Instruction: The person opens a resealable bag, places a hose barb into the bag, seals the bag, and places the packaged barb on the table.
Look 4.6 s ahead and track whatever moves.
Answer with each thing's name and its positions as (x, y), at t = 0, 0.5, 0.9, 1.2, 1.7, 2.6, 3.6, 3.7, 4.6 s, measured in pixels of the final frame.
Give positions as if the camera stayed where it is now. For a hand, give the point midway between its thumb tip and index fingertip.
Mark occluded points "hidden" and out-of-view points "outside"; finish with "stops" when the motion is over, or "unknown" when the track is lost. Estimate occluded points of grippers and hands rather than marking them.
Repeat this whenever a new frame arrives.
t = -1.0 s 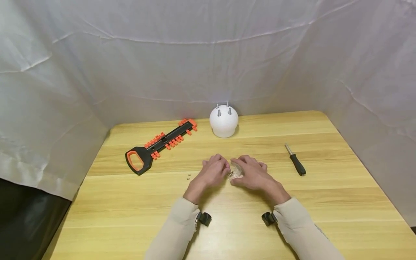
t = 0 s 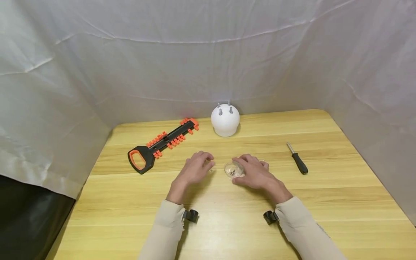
left hand: (215, 161) (199, 164) (192, 171) (193, 173) (193, 173) (205, 163) (232, 168) (232, 169) (225, 162)

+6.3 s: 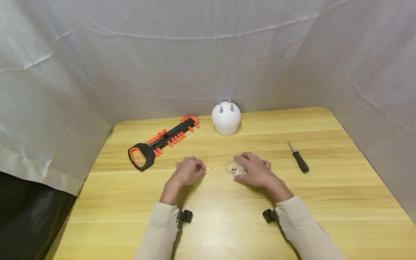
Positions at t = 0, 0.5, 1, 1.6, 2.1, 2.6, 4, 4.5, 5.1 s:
left hand: (207, 173) (207, 169) (213, 165) (226, 165) (232, 166) (227, 163) (214, 170) (213, 170) (217, 168)

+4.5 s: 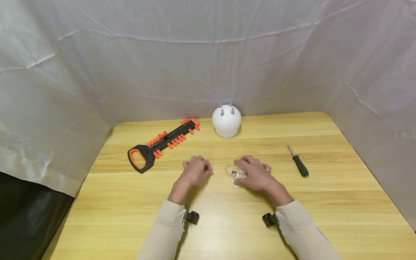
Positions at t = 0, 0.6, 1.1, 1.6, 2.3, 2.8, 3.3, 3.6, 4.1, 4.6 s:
left hand: (213, 172) (218, 171) (227, 170) (235, 170) (227, 164) (211, 167) (202, 176) (200, 177) stops

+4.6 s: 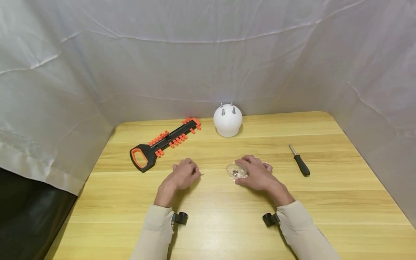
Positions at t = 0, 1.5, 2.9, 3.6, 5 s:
left hand: (200, 174) (231, 168) (195, 177) (195, 176) (233, 170)

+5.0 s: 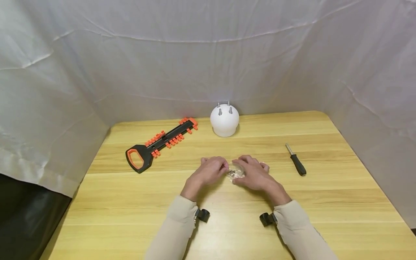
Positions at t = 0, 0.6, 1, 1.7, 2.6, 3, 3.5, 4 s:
tiny metal hose barb: (199, 174) (199, 174) (199, 174) (199, 174) (201, 175) (206, 171) (222, 168) (231, 171)
left hand: (230, 170) (227, 168) (215, 165) (201, 173) (199, 174) (204, 170) (222, 169) (231, 170)

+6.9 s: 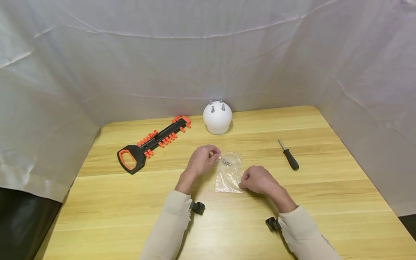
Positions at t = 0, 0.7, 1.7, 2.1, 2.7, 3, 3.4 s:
clear resealable plastic bag: (229, 173) (226, 157) (229, 155) (228, 155) (226, 145) stops
left hand: (220, 154) (216, 139) (215, 140) (215, 139) (222, 160) (220, 160) (213, 141)
right hand: (244, 186) (240, 175) (242, 147) (242, 145) (242, 134) (244, 132) (241, 135)

